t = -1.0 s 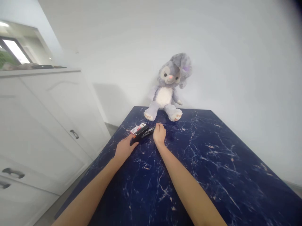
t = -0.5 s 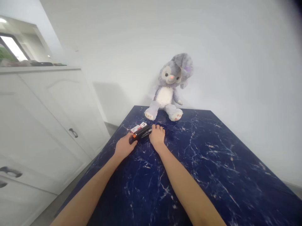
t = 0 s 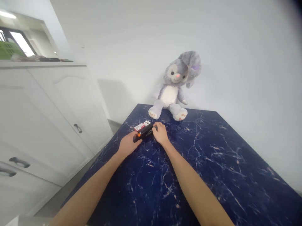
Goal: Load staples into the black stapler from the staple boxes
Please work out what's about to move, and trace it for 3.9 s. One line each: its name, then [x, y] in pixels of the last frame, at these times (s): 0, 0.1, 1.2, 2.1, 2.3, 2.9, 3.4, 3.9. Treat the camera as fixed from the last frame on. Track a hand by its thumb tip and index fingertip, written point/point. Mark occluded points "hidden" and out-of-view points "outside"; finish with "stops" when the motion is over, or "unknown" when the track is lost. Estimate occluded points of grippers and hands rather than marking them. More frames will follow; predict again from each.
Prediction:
red and white staple box: [139, 127] [139, 127] [133, 127] [134, 124] [135, 126] [134, 128] [137, 130] [141, 133]
left hand: [140, 140]/[138, 135] [141, 140]/[138, 135] [133, 132]/[130, 132] [131, 128]/[131, 125] [132, 130]/[131, 126] [131, 132]/[131, 126] [132, 131]/[133, 128] [138, 134]/[137, 131]
right hand: [155, 128]/[153, 127] [155, 127]/[153, 127] [160, 125]/[158, 126] [158, 124]/[157, 124] [158, 124]/[156, 125] [156, 125]/[155, 126] [157, 126]/[157, 125] [159, 123]/[158, 122]

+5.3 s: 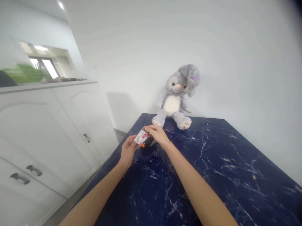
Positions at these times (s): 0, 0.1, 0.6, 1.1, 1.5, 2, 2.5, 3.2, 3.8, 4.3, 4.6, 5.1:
black stapler: [149, 143] [149, 143] [149, 143] [151, 142] [151, 142] [151, 143] [149, 142] [149, 140] [149, 139] [149, 141] [149, 148] [156, 149]
red and white staple box: [141, 137] [142, 137] [140, 137] [135, 143] [131, 140] [131, 140] [132, 139] [134, 138] [132, 142] [131, 146] [131, 148] hidden
red and white staple box: [143, 140] [143, 140] [143, 140] [143, 140] [143, 140] [145, 140] [143, 141] [143, 141] [143, 141] [143, 141] [143, 141] [140, 159]
small white box: [149, 134] [149, 134] [149, 134] [149, 134] [149, 134] [149, 134] [149, 134] [149, 134] [148, 131] [139, 148] [137, 148] [136, 151]
left hand: [138, 139]/[138, 137] [138, 139]/[137, 137] [138, 141]/[137, 136] [138, 145]/[136, 139] [147, 153]/[146, 141] [148, 154]/[145, 138] [138, 148]/[137, 136] [135, 140]/[133, 135] [148, 134]/[147, 128] [136, 148]/[134, 143] [132, 147]/[133, 145] [138, 160]/[138, 150]
right hand: [145, 128]/[143, 129] [145, 129]/[143, 129] [144, 133]/[141, 131] [163, 137]/[163, 132] [159, 141]/[161, 130] [158, 143]/[155, 133] [159, 141]/[157, 132] [158, 141]/[154, 137] [160, 138]/[156, 135] [152, 147]/[154, 131] [153, 151]/[156, 147] [162, 154]/[162, 146]

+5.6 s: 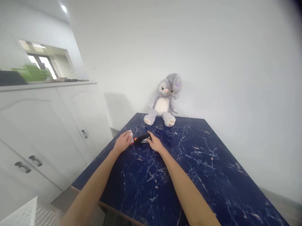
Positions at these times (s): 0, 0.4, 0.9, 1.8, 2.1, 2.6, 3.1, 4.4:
black stapler: [142, 138] [143, 137] [144, 144] [146, 146] [147, 146] [149, 147] [154, 151] [154, 149]
red and white staple box: hidden hidden [132, 139] [132, 147] [135, 145] stops
red and white staple box: [131, 141] [131, 144] [132, 148] [156, 161] stops
small white box: [130, 134] [133, 130] [153, 140] stops
left hand: [131, 137]/[131, 132] [133, 138]/[135, 134] [133, 142]/[138, 137] [131, 153]/[135, 143] [140, 156]/[141, 143] [149, 155]/[152, 142] [150, 152]/[153, 142] [146, 147]/[148, 146]
right hand: [148, 140]/[147, 131] [148, 139]/[146, 132] [151, 142]/[147, 140] [158, 147]/[157, 142] [162, 148]/[161, 144] [161, 158]/[158, 154] [162, 154]/[162, 153] [157, 167]/[156, 164]

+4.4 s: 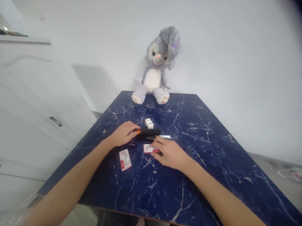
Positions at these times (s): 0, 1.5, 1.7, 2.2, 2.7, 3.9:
red and white staple box: [125, 159] [152, 138] [148, 131] [143, 126] [146, 130] [151, 132]
left hand: [138, 131]/[141, 129] [148, 135]/[145, 133] [144, 130]/[141, 129] [138, 125]/[138, 126] [140, 129]/[138, 130] [150, 136]/[147, 127]
right hand: [154, 152]/[153, 148] [155, 142]/[151, 132] [157, 139]/[154, 130] [158, 136]/[159, 129] [159, 137]/[157, 134] [162, 132]/[160, 127]

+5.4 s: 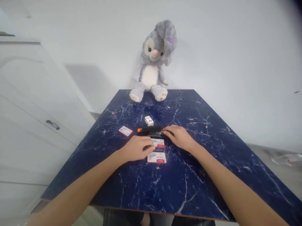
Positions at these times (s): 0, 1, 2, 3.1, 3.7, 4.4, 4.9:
black stapler: [150, 131] [151, 131] [160, 142] [161, 131] stops
red and white staple box: [126, 131] [126, 131] [126, 131] [126, 131] [145, 137] [151, 138] [151, 138]
red and white staple box: [157, 158] [157, 158] [157, 158] [157, 158] [157, 158] [166, 169] [148, 136]
left hand: [153, 147]/[152, 153] [153, 144]/[152, 147] [154, 148]/[153, 140] [148, 139]/[152, 126] [144, 137]/[146, 126] [165, 178]/[166, 168] [150, 135]/[151, 134]
right hand: [165, 131]/[162, 132] [164, 134]/[164, 135] [188, 117]/[174, 111] [169, 126]/[165, 130] [164, 130]/[162, 122] stops

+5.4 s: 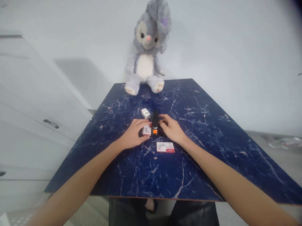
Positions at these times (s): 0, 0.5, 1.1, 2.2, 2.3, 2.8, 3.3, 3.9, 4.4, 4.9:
black stapler: [155, 124] [154, 125] [154, 115] [154, 115] [154, 115] [154, 115] [157, 123] stops
red and white staple box: [166, 147] [166, 147] [166, 147] [155, 126] [156, 124] [149, 127] [146, 124] [149, 127] stops
left hand: [149, 137]/[152, 123] [149, 140]/[150, 121] [147, 141]/[150, 121] [148, 138]/[147, 117] [150, 141]/[152, 121] [147, 135]/[148, 121] [143, 129]/[143, 124] [146, 130]/[149, 120] [147, 113]/[148, 109] [140, 110]/[139, 104]
right hand: [162, 123]/[158, 117] [163, 125]/[158, 118] [163, 127]/[165, 129] [155, 130]/[156, 119] [154, 129]/[156, 118] [155, 132]/[151, 120] [165, 119]/[161, 117] [163, 122]/[160, 120] stops

